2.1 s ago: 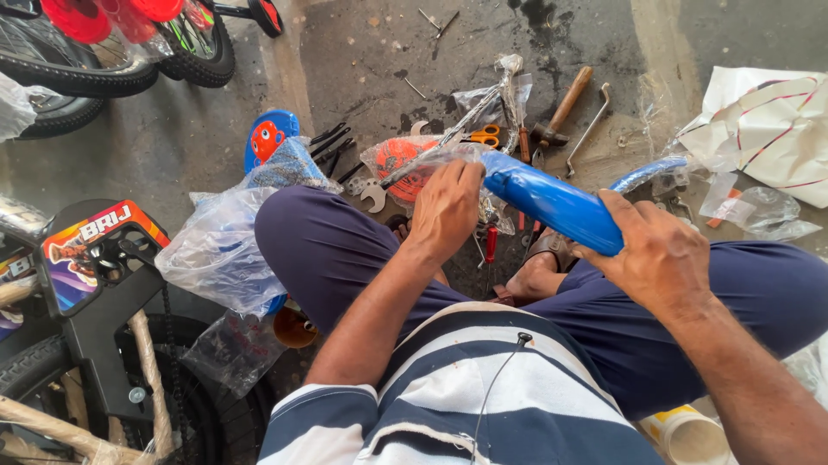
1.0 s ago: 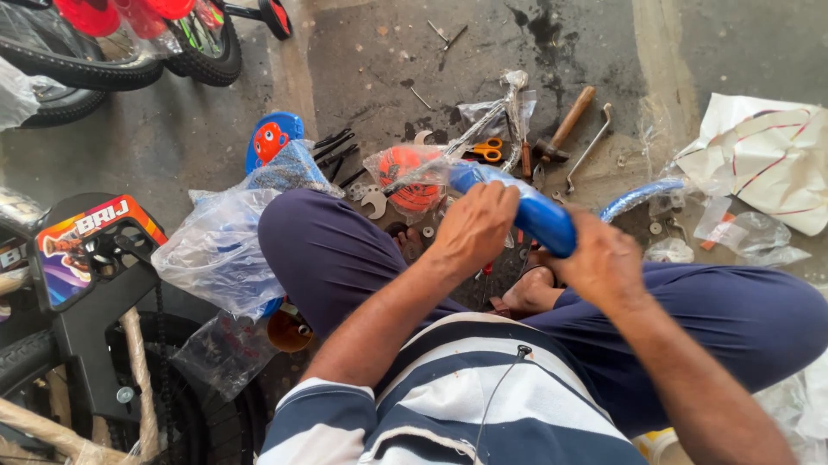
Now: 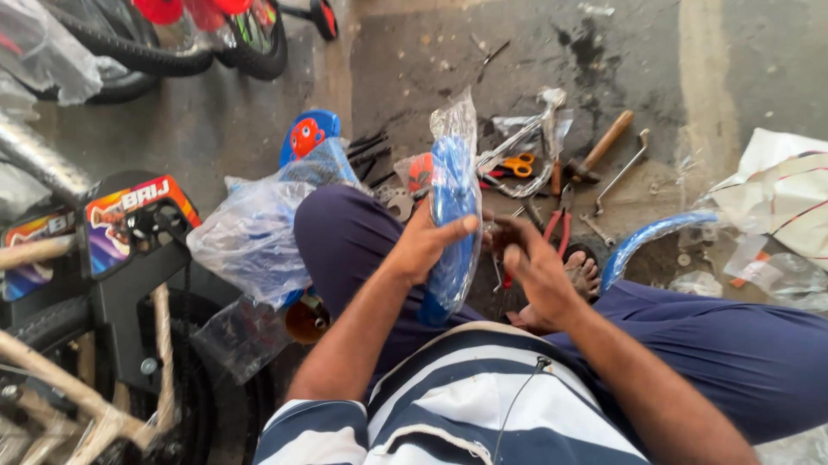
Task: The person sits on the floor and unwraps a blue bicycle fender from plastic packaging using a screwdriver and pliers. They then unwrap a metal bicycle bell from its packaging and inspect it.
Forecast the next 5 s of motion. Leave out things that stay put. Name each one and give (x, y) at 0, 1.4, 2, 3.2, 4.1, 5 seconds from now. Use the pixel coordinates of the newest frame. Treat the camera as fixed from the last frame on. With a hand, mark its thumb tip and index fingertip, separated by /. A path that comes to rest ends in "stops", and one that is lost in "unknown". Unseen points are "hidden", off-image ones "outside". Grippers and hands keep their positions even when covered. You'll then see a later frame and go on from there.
blue bicycle fender: (453, 220) (409, 253) (415, 242) (420, 249) (428, 241) (420, 157)
clear plastic fender sleeve: (455, 194) (405, 240) (410, 230) (418, 237) (426, 229) (417, 146)
left hand: (476, 224)/(475, 202) (379, 228)/(394, 219) (423, 250)/(421, 255) (442, 261)/(436, 229) (454, 276)/(434, 220) (433, 170)/(420, 151)
right hand: (493, 259)/(491, 222) (441, 234)/(438, 241) (435, 202)/(427, 207) (441, 249)/(439, 192) (435, 240)/(441, 167) (466, 262)/(468, 227)

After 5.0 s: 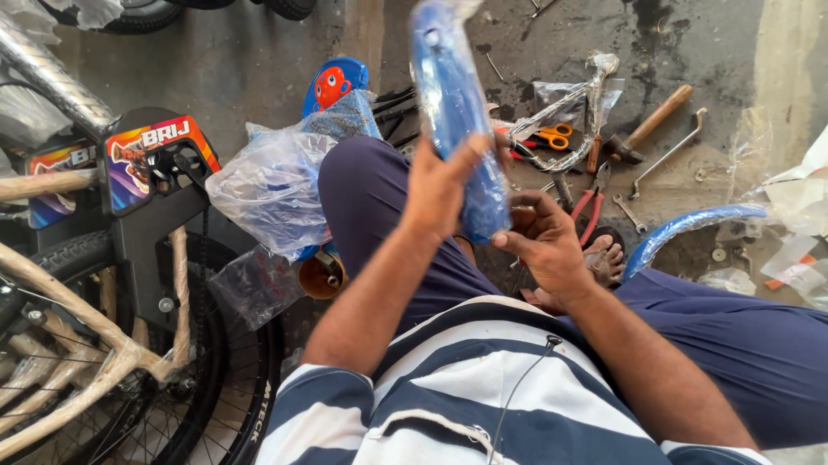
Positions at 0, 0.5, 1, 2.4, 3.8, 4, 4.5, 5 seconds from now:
blue bicycle fender: (459, 116) (473, 121) (531, 157) (500, 176) (495, 178) (507, 172) (517, 127) (507, 119)
clear plastic fender sleeve: (457, 103) (468, 106) (526, 141) (494, 164) (491, 166) (502, 159) (514, 111) (506, 104)
left hand: (473, 131)/(459, 109) (500, 186)/(495, 135) (516, 252)/(520, 211) (470, 131)/(441, 99) (461, 105)/(460, 132) (463, 122)/(472, 122) (495, 140)/(505, 128) (493, 113)/(501, 106)
right hand: (495, 235)/(500, 198) (533, 219)/(528, 208) (509, 210)/(544, 162) (499, 225)/(533, 175) (500, 231)/(531, 181) (502, 226)/(541, 175) (521, 235)/(521, 202) (560, 222)/(546, 173)

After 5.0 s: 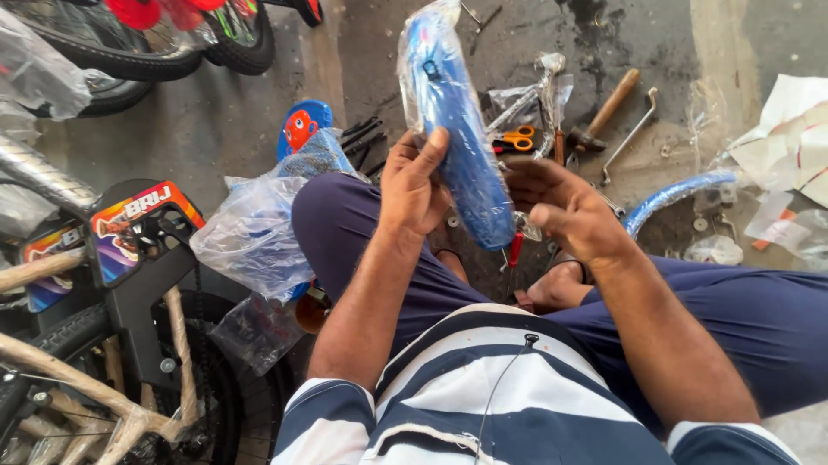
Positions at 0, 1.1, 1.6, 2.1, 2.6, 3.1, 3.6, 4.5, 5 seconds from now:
blue bicycle fender: (455, 136) (551, 111) (510, 122) (525, 130) (521, 132) (551, 117) (784, 228) (746, 223) (746, 223)
blue bicycle fender: (669, 194) (669, 194) (669, 194) (669, 194) (669, 194) (669, 194) (669, 194) (502, 98) (466, 168)
clear plastic fender sleeve: (452, 123) (555, 99) (510, 108) (527, 117) (524, 118) (550, 108) (790, 223) (750, 214) (750, 214)
clear plastic fender sleeve: (688, 185) (688, 185) (688, 185) (688, 185) (688, 185) (688, 185) (688, 185) (526, 30) (375, 79)
left hand: (440, 133)/(449, 125) (526, 168)/(521, 139) (491, 137)/(520, 149) (506, 152)/(532, 154) (500, 148)/(531, 158) (509, 146)/(506, 134) (519, 163)/(521, 159) (529, 173)/(500, 131) (448, 127)/(438, 113)
right hand: (525, 225)/(505, 179) (528, 217)/(538, 191) (541, 207)/(555, 192) (511, 213)/(534, 201) (508, 214)/(529, 200) (576, 190)/(590, 182) (755, 259)/(773, 273) (530, 207)/(532, 190) (582, 183)/(572, 163)

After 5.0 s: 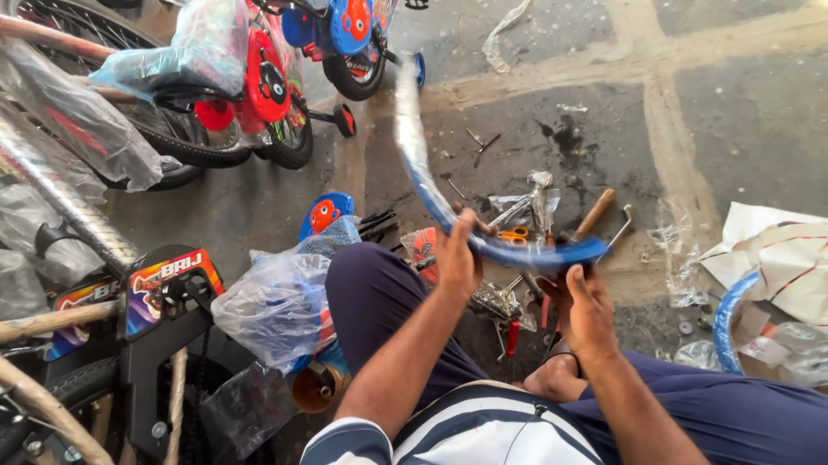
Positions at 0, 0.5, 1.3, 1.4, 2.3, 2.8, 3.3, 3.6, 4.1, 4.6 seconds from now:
blue bicycle fender: (485, 245) (622, 295) (650, 243) (611, 246) (499, 204) (510, 216) (487, 214) (487, 220) (507, 223) (535, 245)
clear plastic fender sleeve: (420, 174) (406, 164) (545, 314) (612, 299) stops
red-handled screwdriver: (511, 344) (511, 344) (511, 344) (511, 344) (511, 344) (511, 344) (519, 318) (524, 300) (533, 267) (611, 189)
left hand: (470, 214)/(461, 204) (418, 169)/(413, 161) (526, 331)/(528, 289) (558, 303)/(553, 264) (494, 213)/(507, 207) (496, 210)/(523, 221) (461, 205)/(508, 224) (497, 229)/(508, 225) (516, 227)/(526, 222) (537, 256)/(549, 245)
right hand: (580, 265)/(570, 249) (731, 272)/(708, 247) (637, 240)/(657, 219) (613, 245)/(620, 218) (519, 329)/(526, 318) (532, 344)/(542, 339) (514, 377)/(518, 365) (512, 361)/(516, 349) (540, 292)/(559, 238) (714, 154)/(691, 152)

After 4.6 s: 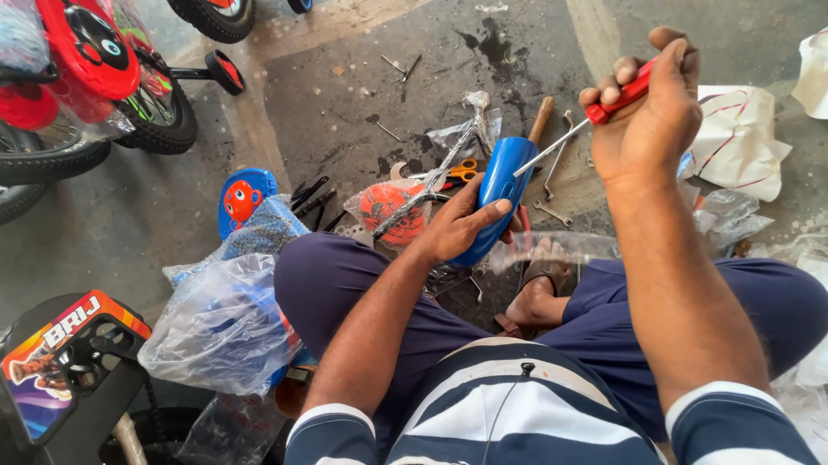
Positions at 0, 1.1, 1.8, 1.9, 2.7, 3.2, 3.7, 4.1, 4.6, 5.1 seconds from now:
blue bicycle fender: (502, 191) (514, 197) (453, 153) (457, 153) (463, 163) (465, 157) (404, 189) (402, 170) (410, 185) (479, 186)
red-handled screwdriver: (595, 114) (582, 155) (535, 197) (501, 236) (488, 283) stops
red-handled pliers: (523, 222) (523, 222) (523, 222) (523, 222) (521, 214) (541, 233) (537, 261) (546, 273) (536, 267) (570, 215)
left hand: (506, 203)/(512, 184) (517, 218)/(520, 196) (479, 173)/(464, 157) (483, 175)/(467, 158) (491, 197)/(471, 170) (493, 196)/(475, 155) (482, 216)/(488, 179) (482, 209)/(499, 187) (487, 220)/(494, 181) (494, 216)/(487, 164)
right hand: (691, 43)/(661, 45) (681, 95)/(636, 95) (546, 175)/(546, 179) (491, 230)/(504, 227) (506, 233)/(521, 233) (550, 272)/(548, 274) (557, 314)/(538, 295) (565, 307)/(543, 295) (554, 304)/(539, 308) (572, 255)/(582, 218)

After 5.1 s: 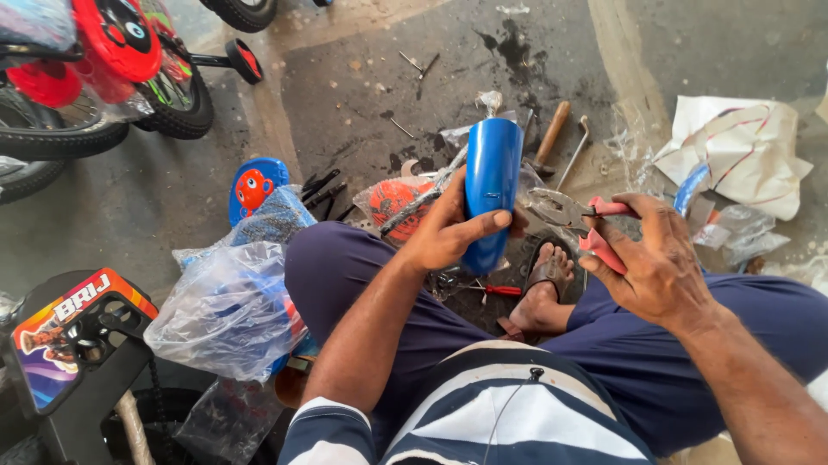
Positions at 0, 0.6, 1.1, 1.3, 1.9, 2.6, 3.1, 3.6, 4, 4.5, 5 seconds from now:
blue bicycle fender: (490, 187) (490, 208) (492, 215) (492, 215) (490, 216) (445, 185) (424, 184) (438, 187) (551, 121) (711, 127) (671, 119)
clear plastic fender sleeve: (550, 213) (550, 213) (550, 213) (550, 213) (550, 213) (550, 213) (550, 213) (550, 213) (550, 213) (550, 213) (734, 115)
red-handled pliers: (585, 220) (553, 207) (555, 204) (553, 201) (555, 206) (497, 258) (501, 252) (505, 244) (510, 237) stops
left hand: (505, 218)/(499, 165) (504, 223)/(498, 176) (505, 220)/(502, 183) (506, 220)/(504, 184) (507, 219)/(503, 181) (453, 163)/(443, 148) (420, 152)/(409, 145) (442, 152)/(423, 138) (500, 194)/(485, 161) (510, 202)/(499, 175) (507, 160)/(510, 152)
right hand: (582, 261)/(594, 224) (580, 227)/(582, 204) (584, 223)/(595, 210) (585, 227)/(592, 205) (572, 228)/(596, 217) (494, 255)/(504, 258) (461, 264)/(486, 216) (462, 263)/(490, 224) (569, 197)/(602, 161) (669, 161)/(710, 132) (638, 156)/(681, 119)

